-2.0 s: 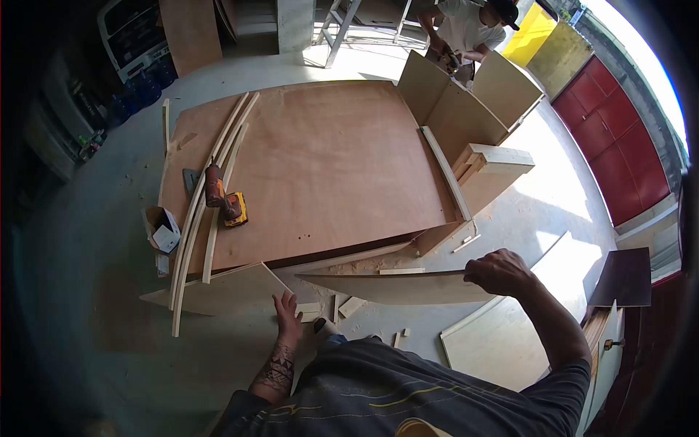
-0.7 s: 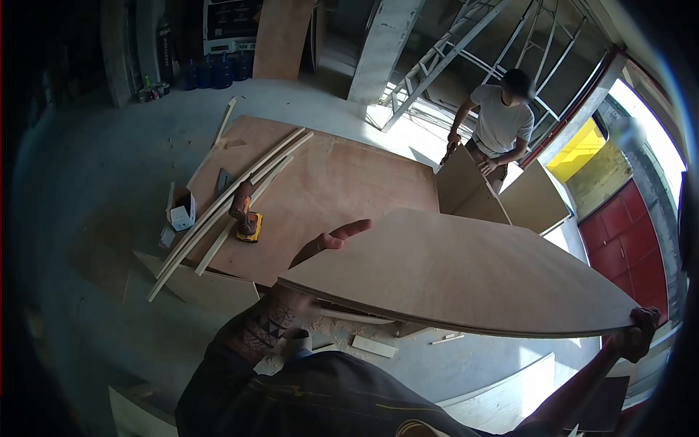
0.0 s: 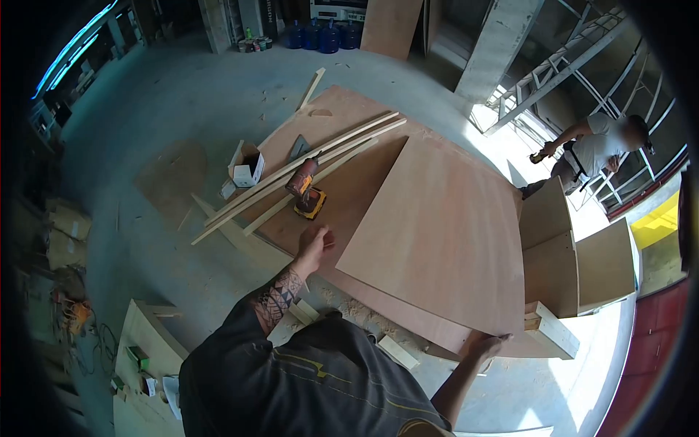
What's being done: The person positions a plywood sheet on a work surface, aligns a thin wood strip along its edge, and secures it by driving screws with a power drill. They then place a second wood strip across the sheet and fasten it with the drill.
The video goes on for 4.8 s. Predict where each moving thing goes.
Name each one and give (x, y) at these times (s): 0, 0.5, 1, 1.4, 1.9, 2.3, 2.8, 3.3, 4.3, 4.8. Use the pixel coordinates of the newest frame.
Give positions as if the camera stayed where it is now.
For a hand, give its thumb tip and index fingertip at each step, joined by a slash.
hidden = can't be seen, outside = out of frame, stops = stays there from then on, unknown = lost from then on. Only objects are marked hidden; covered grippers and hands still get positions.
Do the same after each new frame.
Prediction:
light plywood sheet: (442, 235) (429, 233) (423, 228) stops
thin wood strip: (311, 181) (316, 172) (375, 162) (416, 311) (403, 312) (408, 315) (395, 307) (402, 310) (393, 303) (394, 304)
left hand: (326, 226)/(324, 221) (261, 216)/(254, 213) (270, 216)/(266, 205) (334, 280)/(339, 273) (325, 277)/(333, 271) (337, 277)/(341, 264) (323, 257)/(314, 250) (316, 256)/(314, 253) (316, 257)/(315, 251) (322, 261)/(322, 250)
right hand: (514, 337)/(512, 326) (472, 336)/(467, 332) (451, 326)/(443, 325) (483, 353)/(475, 350) (466, 340)/(476, 344) (465, 344)/(476, 342) (464, 335)/(469, 336) (464, 342)/(473, 349) (464, 336)/(480, 337) (460, 321)/(466, 323)

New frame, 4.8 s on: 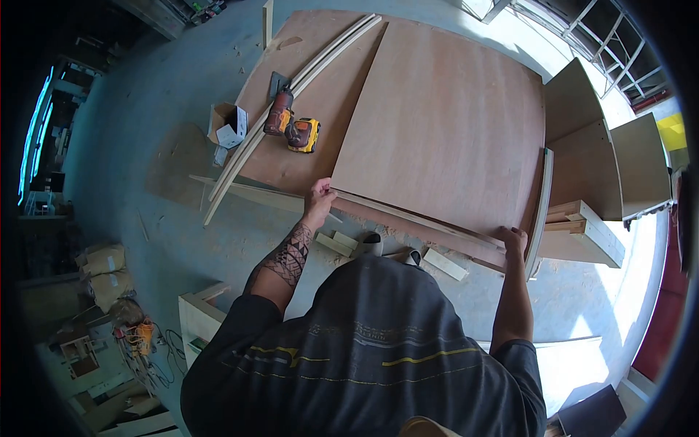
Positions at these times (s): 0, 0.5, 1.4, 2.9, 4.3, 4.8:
thin wood strip: (424, 221) (420, 223) (414, 210) stops
left hand: (335, 192)/(332, 180) (332, 199)/(329, 186) (324, 180)/(323, 170) stops
right hand: (501, 228)/(508, 230) (500, 237)/(508, 237) (495, 240)/(500, 223) (492, 242)/(497, 236) (501, 237)/(504, 224) (501, 237)/(500, 227)

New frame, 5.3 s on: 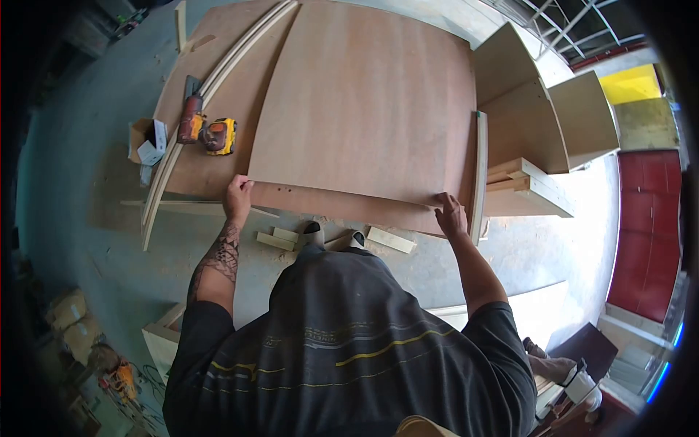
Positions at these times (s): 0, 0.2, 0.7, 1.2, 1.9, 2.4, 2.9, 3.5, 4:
left hand: (251, 181)/(248, 181) (250, 181)/(247, 181) (249, 181)/(247, 181) (255, 182)/(249, 176) (256, 180)/(249, 177) (251, 182)/(247, 178) (251, 182)/(247, 178) (237, 183)/(232, 175) (153, 133)/(156, 133)
right hand: (439, 209)/(441, 197) (438, 207)/(440, 192) (437, 208)/(440, 195) (438, 210)/(441, 196) (438, 208)/(440, 198) (438, 208)/(440, 201) (438, 208)/(440, 202) (430, 217)/(439, 205) (351, 220)/(362, 214)

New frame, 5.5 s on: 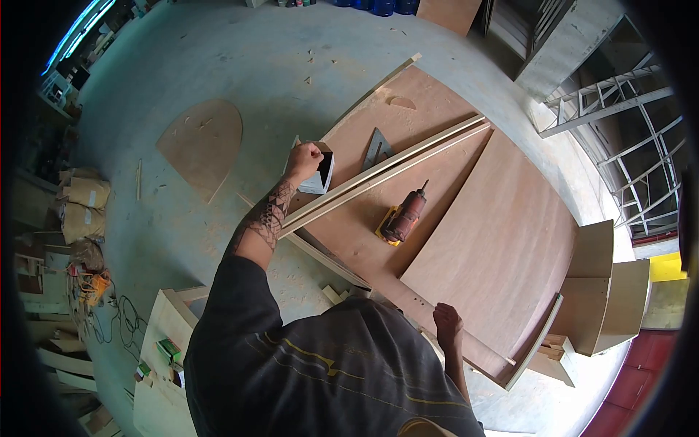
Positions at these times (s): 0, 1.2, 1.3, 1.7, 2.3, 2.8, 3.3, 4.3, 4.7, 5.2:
red and yellow cordless drill: (402, 219) (408, 226) (401, 248) (377, 298) (375, 298) (377, 293) (381, 284) (388, 282) stops
left hand: (322, 158)/(317, 155) (422, 239)/(415, 227) (415, 261)/(410, 249) (380, 313)/(382, 296) (378, 313)/(378, 296) (382, 310)/(380, 292) (386, 300)/(385, 285) (395, 297)/(393, 282) stops
right hand: (436, 311)/(439, 306) (422, 301)/(420, 297) (423, 302)/(421, 300) (421, 294)/(417, 298) (414, 289)/(409, 292) (409, 286)/(404, 287) (406, 285)/(404, 287) (403, 286)/(400, 287) (422, 300)/(430, 295) (425, 299)/(428, 297)

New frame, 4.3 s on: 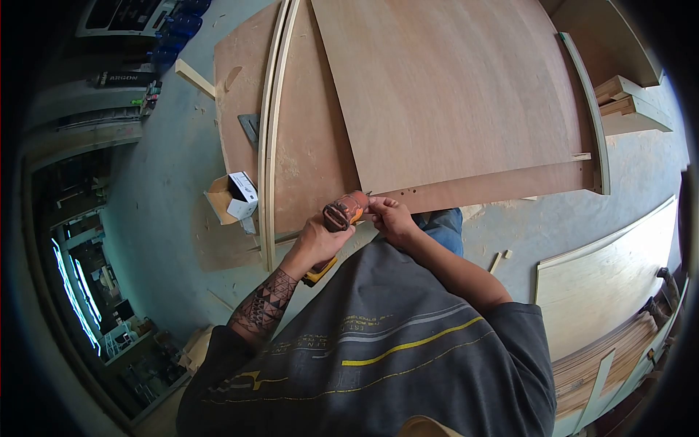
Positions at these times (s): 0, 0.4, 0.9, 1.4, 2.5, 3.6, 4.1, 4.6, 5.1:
thin wood strip: (483, 175) (482, 174) (483, 174) (484, 174) (485, 171) (506, 166) stops
red and yellow cordless drill: (340, 220) (340, 214) (342, 212) (344, 211) (341, 212) (518, 169) (558, 175) (558, 170) (562, 166)
left hand: (352, 230)/(343, 216) (350, 224)/(343, 215) (353, 222)/(348, 212) (357, 220)/(354, 225) (354, 220)/(349, 228) (530, 189)/(514, 167) (566, 194)/(553, 176) (567, 190)/(552, 173) (571, 184)/(558, 169)
right hand: (371, 199)/(370, 202) (402, 193)/(402, 181) (403, 190)/(403, 185) (403, 189)/(403, 184) (400, 196)/(400, 182) (549, 163)/(548, 167) (568, 163)/(566, 164) stops

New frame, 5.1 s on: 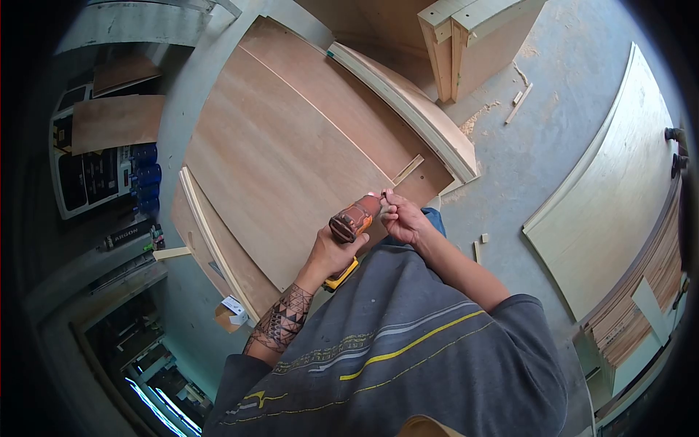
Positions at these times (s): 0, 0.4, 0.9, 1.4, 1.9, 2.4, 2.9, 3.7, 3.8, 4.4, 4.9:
red and yellow cordless drill: (352, 225) (351, 222) (353, 219) (355, 217) (352, 215) (351, 214) (352, 213) stops
left hand: (366, 236)/(355, 226) (365, 234)/(356, 223) (366, 232)/(356, 223) (368, 229)/(357, 221) (366, 224)/(355, 218) (365, 226)/(353, 219) (366, 223)/(355, 218) (367, 223)/(359, 215) stops
right hand: (389, 189)/(383, 193) (389, 188)/(384, 192) (389, 191)/(382, 193) (386, 194)/(377, 192) (396, 194)/(398, 182) (404, 184)/(390, 175) (401, 191)/(391, 181) stops

